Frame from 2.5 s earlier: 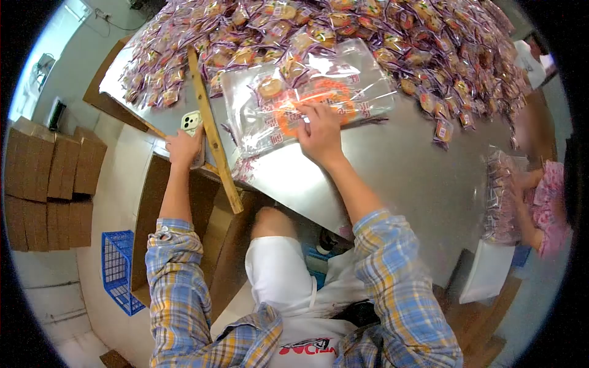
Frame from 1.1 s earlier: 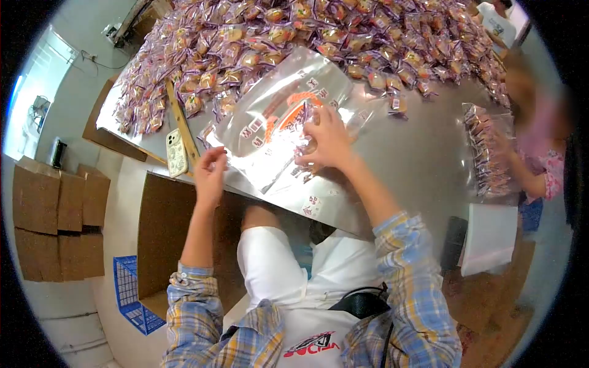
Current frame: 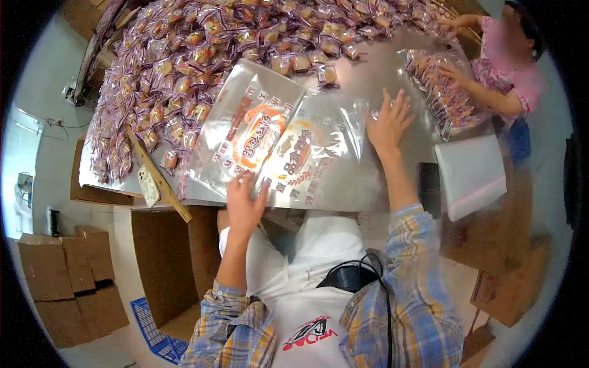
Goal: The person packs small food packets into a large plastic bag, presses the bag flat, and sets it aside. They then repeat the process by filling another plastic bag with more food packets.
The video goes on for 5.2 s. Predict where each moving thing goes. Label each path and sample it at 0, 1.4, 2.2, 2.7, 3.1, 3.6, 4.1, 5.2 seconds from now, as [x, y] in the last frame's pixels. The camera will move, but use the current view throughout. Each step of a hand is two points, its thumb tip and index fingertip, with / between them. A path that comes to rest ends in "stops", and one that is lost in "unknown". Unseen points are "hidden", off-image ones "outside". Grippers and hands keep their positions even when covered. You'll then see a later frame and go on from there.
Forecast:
stack of clear printed plastic bags: [247, 129] [161, 62] [151, 98] stops
clear plastic bag with orange logo: [311, 152] [296, 145] [288, 173] [284, 177] [267, 165] [262, 177] [264, 196] [257, 201]
left hand: [267, 188]/[253, 174] [158, 81]/[160, 85] [261, 199]/[251, 179] [300, 240]/[298, 221] [251, 214]/[244, 201] [254, 223]/[250, 212] [255, 240]/[251, 234] [274, 250]/[267, 239]
right hand: [366, 110]/[387, 92] [311, 167]/[314, 151] [307, 179]/[306, 162] [288, 181]/[289, 148] [299, 182]/[286, 152] [285, 222]/[272, 198] [303, 216]/[281, 188] [320, 216]/[320, 222]

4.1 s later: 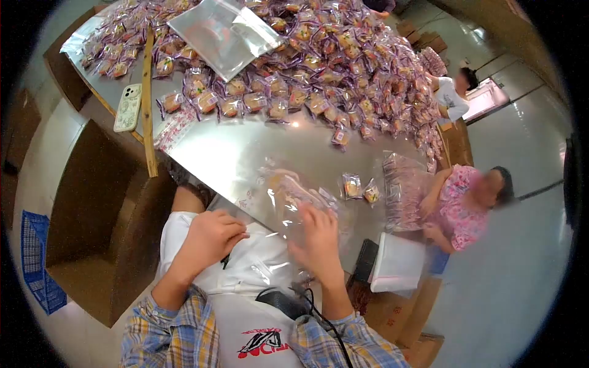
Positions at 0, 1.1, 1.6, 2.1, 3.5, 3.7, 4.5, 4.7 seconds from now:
clear plastic bag with orange logo: [281, 204] [267, 203] [258, 214] [265, 210] [319, 172] [326, 150] [304, 173] [291, 175]
left hand: [242, 238]/[242, 230] [250, 255]/[250, 242] [251, 245]/[249, 242] [251, 235]/[253, 230] [275, 217]/[265, 184] [279, 178]/[256, 134] [297, 182]/[309, 165] [282, 187]/[284, 165]
right hand: [295, 237]/[298, 206] [312, 243]/[315, 247] [240, 278]/[242, 253] [257, 256]/[264, 234] [273, 190]/[343, 151] [280, 199]/[326, 179] [307, 184]/[324, 148] [291, 247]/[289, 212]

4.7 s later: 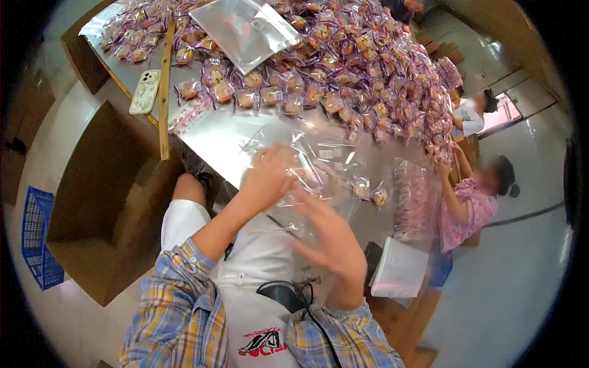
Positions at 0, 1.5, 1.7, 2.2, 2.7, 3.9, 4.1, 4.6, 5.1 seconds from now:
clear plastic bag with orange logo: [302, 170] [304, 166] [289, 179] [282, 171] [284, 193] stops
left hand: [292, 180]/[295, 157] [312, 165]/[299, 131] [289, 174]/[276, 151] [280, 161]/[269, 131] [286, 241]/[286, 224] outside/[329, 360] [316, 367]/[329, 356] [319, 365]/[332, 356] outside
right hand: [295, 238]/[297, 201] [299, 267]/[307, 247] [262, 253]/[266, 228] [289, 172]/[309, 152] [285, 276]/[279, 245] [239, 290]/[240, 268] [239, 288]/[240, 270] [232, 281]/[235, 270] [230, 281]/[235, 276]

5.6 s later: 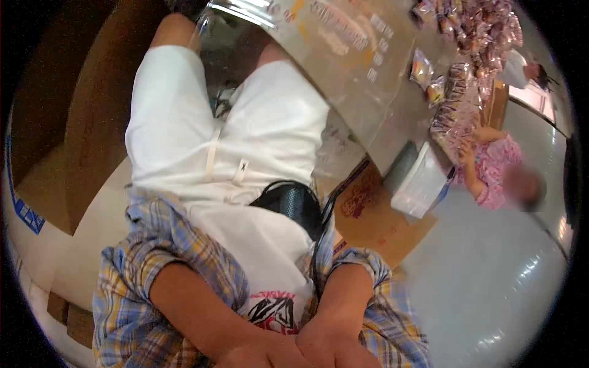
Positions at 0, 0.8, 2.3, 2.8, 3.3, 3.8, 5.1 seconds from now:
purple-edged cake packet: [421, 67] [421, 67] [421, 65] [424, 45] hidden hidden hidden
purple-edged cake packet: [436, 90] [436, 90] [442, 83] [455, 20] hidden hidden hidden
left hand: outside/[358, 362] outside/[351, 352] outside outside outside stops
right hand: [278, 338]/[288, 329] [316, 194]/[315, 189] [434, 58]/[452, 72] [454, 10]/[455, 16] outside outside outside

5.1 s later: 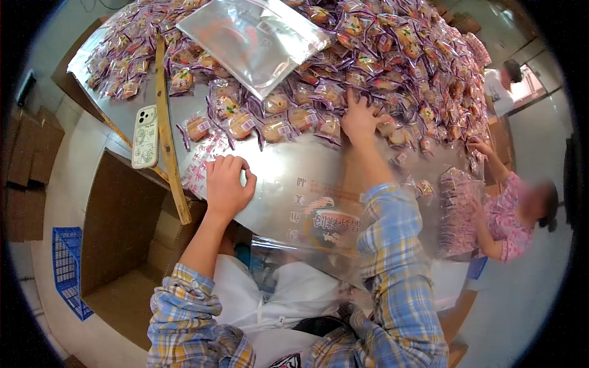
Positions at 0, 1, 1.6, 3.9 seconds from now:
purple-edged cake packet: [329, 128] [374, 122] [370, 133] hidden
left hand: [247, 173]/[244, 170] [247, 172]/[244, 170] [247, 172]/[243, 170] [255, 159]/[246, 155]
right hand: [349, 112]/[352, 92] [358, 140]/[373, 112] [362, 130]/[378, 96] [240, 315]/[235, 303]

